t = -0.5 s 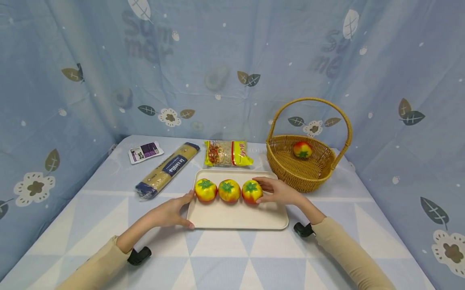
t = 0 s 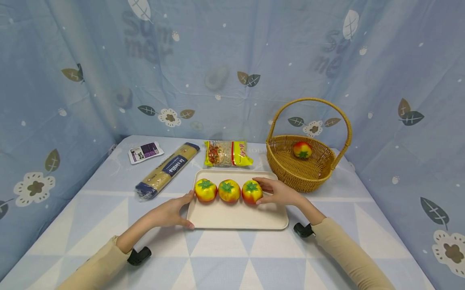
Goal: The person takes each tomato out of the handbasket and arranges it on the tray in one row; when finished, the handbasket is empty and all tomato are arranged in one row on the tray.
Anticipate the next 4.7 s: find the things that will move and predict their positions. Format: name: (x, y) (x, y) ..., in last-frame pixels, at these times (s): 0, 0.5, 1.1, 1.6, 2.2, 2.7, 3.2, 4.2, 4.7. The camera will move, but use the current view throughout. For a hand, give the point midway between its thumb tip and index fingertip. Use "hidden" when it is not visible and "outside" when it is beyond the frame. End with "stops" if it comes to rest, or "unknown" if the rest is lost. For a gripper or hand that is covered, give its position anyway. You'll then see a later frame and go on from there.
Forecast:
right hand: (253, 191) (258, 189) (270, 174) (282, 159) (292, 150) (296, 144) (300, 140) (301, 146) (304, 146)

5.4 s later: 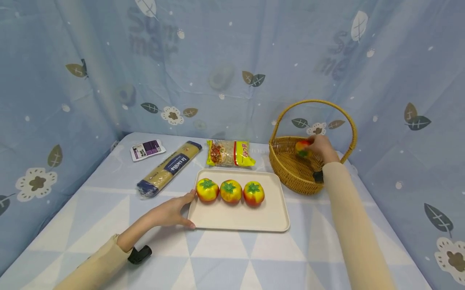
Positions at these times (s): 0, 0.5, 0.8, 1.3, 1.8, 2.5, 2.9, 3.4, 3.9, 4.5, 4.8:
red-yellow tomato: (304, 148) (298, 144) (297, 144) (297, 146) (295, 152) (282, 176) (279, 184) (277, 195) (276, 196) (276, 195) (274, 192)
right hand: (304, 144) (300, 140) (300, 140) (301, 144) (301, 151) (288, 174) (285, 181) (282, 189) (280, 190) (280, 188) (278, 186)

